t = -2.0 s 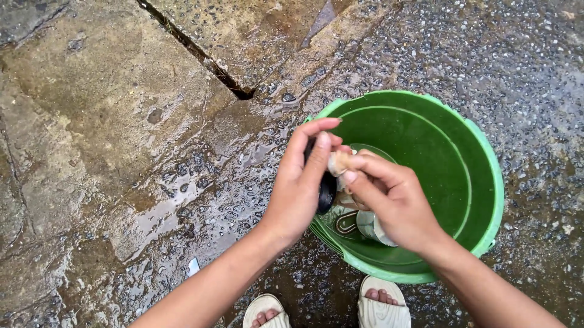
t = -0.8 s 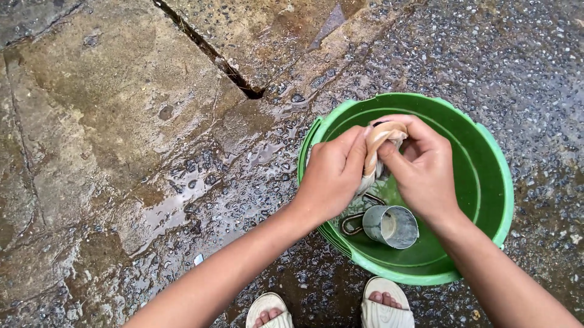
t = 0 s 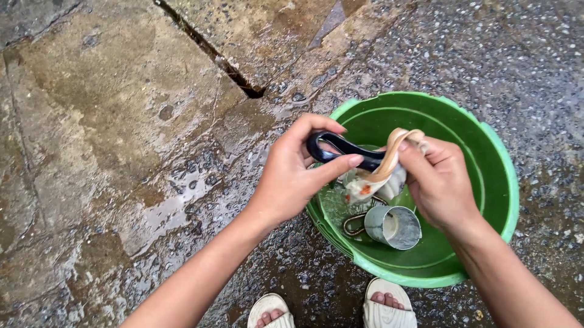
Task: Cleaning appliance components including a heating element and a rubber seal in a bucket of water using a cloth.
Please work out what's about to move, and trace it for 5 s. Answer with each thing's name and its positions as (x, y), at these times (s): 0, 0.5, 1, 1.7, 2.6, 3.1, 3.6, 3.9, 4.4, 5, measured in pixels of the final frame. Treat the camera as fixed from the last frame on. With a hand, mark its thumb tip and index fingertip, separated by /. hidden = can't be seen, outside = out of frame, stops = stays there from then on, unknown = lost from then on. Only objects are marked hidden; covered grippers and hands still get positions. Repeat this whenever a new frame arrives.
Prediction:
black rubber seal ring: (345, 151) (345, 159) (352, 160) (383, 131) (387, 131) (380, 133) (391, 154) (364, 135) (362, 143) (374, 143)
white cloth with tan trim: (383, 171) (363, 194) (388, 194) (371, 175) (388, 165) (375, 172) (416, 179) (408, 170) (373, 187) (372, 189)
left hand: (354, 164)/(345, 139) (326, 129)/(338, 110) (336, 149)/(349, 153) (364, 177)/(377, 138) (382, 181)/(388, 149) (368, 175)/(379, 140) (375, 185)/(390, 155) (362, 168)/(363, 142) (357, 182)/(358, 144) (360, 157)/(372, 170)
right hand: (404, 145)/(388, 152) (367, 186)/(358, 162) (405, 165)/(382, 143) (372, 159)/(373, 111) (392, 151)/(370, 141) (378, 169)/(359, 121) (431, 119)/(388, 120) (419, 139)/(401, 110) (370, 174)/(360, 145) (372, 164)/(379, 179)

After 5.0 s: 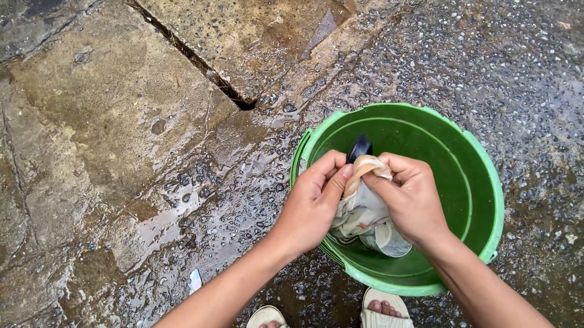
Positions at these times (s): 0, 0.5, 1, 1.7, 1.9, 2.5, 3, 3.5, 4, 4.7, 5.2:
black rubber seal ring: (360, 151) (362, 155) (350, 143) (359, 158) (358, 160) (358, 158) (349, 164) (349, 160) (336, 161) (340, 153) (355, 158)
white cloth with tan trim: (361, 196) (365, 191) (369, 185) (366, 192) (372, 185) (365, 197) (368, 192) (365, 192) (353, 193) (361, 191) (364, 204)
left hand: (347, 166)/(359, 177) (348, 172)/(361, 183) (342, 157)/(339, 148) (348, 194)/(353, 145) (351, 196)/(359, 152) (344, 165)/(355, 166) (351, 183)/(356, 186) (346, 178)/(352, 177) (334, 169)/(333, 152) (329, 158)/(344, 146) (345, 179)/(354, 156)
right hand: (360, 172)/(368, 186) (359, 174)/(365, 194) (360, 177)/(360, 161) (354, 178)/(352, 171) (373, 161)/(367, 185) (355, 189)/(359, 212) (368, 176)/(366, 200) (357, 179)/(353, 192) (345, 195)/(336, 189) (358, 195)/(345, 177) (357, 188)/(354, 172)

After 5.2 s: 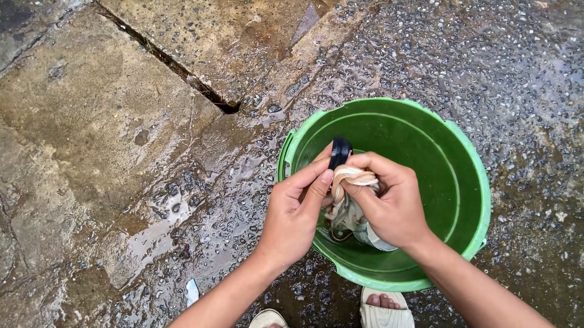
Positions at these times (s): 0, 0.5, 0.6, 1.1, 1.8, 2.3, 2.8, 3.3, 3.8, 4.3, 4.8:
black rubber seal ring: (339, 155) (331, 157) (327, 157) (334, 147) (305, 135) (315, 156) (328, 159) (368, 174) (372, 200) (317, 167) (249, 210)
white cloth with tan trim: (351, 200) (343, 187) (339, 190) (338, 192) (364, 178) (367, 162) (366, 163) (346, 162) (352, 204) (358, 179) (348, 168)
left hand: (330, 177)/(339, 153) (321, 170)/(338, 149) (317, 164)/(334, 145) (320, 158)/(340, 156) (270, 133)/(287, 134) (299, 152)/(301, 137) (331, 180)/(320, 161) (365, 216)/(369, 196) (340, 186)/(339, 155) (293, 157)/(295, 148) (233, 212)/(229, 205)
right hand: (344, 185)/(339, 168) (342, 184)/(331, 182) (339, 196)/(324, 180) (338, 167)/(333, 188) (371, 171)/(356, 150) (389, 142)/(358, 132) (369, 175)/(360, 133) (361, 176)/(353, 147) (363, 186)/(352, 189) (368, 169)/(353, 165) (366, 171)/(357, 166)

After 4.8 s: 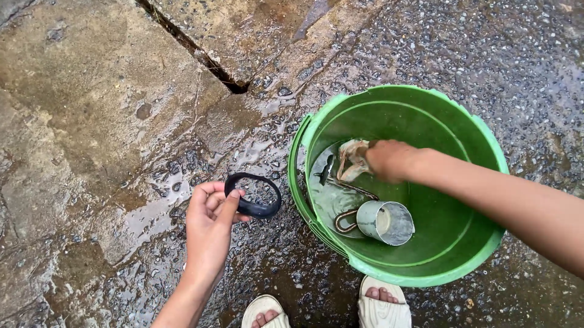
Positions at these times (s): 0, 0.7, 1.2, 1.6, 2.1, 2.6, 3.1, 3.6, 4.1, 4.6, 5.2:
black rubber seal ring: (253, 195) (264, 194) (276, 181) (370, 160) (362, 138) (351, 105) (279, 112) (374, 162) (289, 117) (297, 130) (308, 138)
white cloth with tan trim: (354, 160) (372, 177) (388, 142) (408, 157) (419, 166) (462, 153) (325, 175) (351, 137) (339, 178) (353, 173) (347, 185)
left hand: (236, 196)/(233, 188) (240, 197)/(237, 181) (253, 184)/(258, 156) (350, 149)/(362, 138) (341, 165)/(349, 166) (322, 116)/(332, 107) (279, 140)/(284, 117) (347, 175)/(339, 177) (293, 144)/(286, 139) (302, 152)/(297, 148) (311, 163)/(303, 158)
right hand: (373, 166)/(363, 159) (382, 175)/(372, 172) (401, 136)/(394, 129) (430, 156)/(421, 145) (433, 168)/(429, 162) (499, 145)/(477, 101) (319, 175)/(312, 142) (344, 160)/(339, 154) (328, 187)/(323, 164) (360, 157)/(345, 155) (354, 163)/(340, 171)

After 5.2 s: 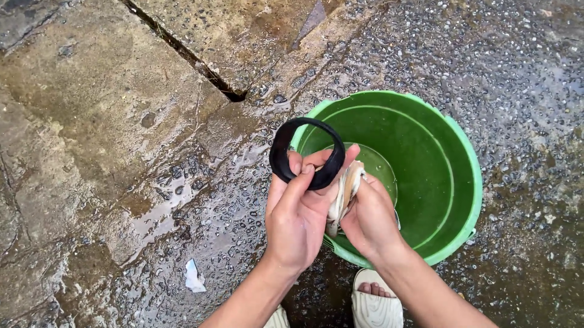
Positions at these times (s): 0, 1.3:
black rubber seal ring: (307, 154) (301, 118)
white cloth with tan trim: (345, 193) (327, 196)
left hand: (309, 175)/(303, 171) (246, 147)/(305, 146)
right hand: (350, 174)/(338, 181) (308, 193)/(325, 144)

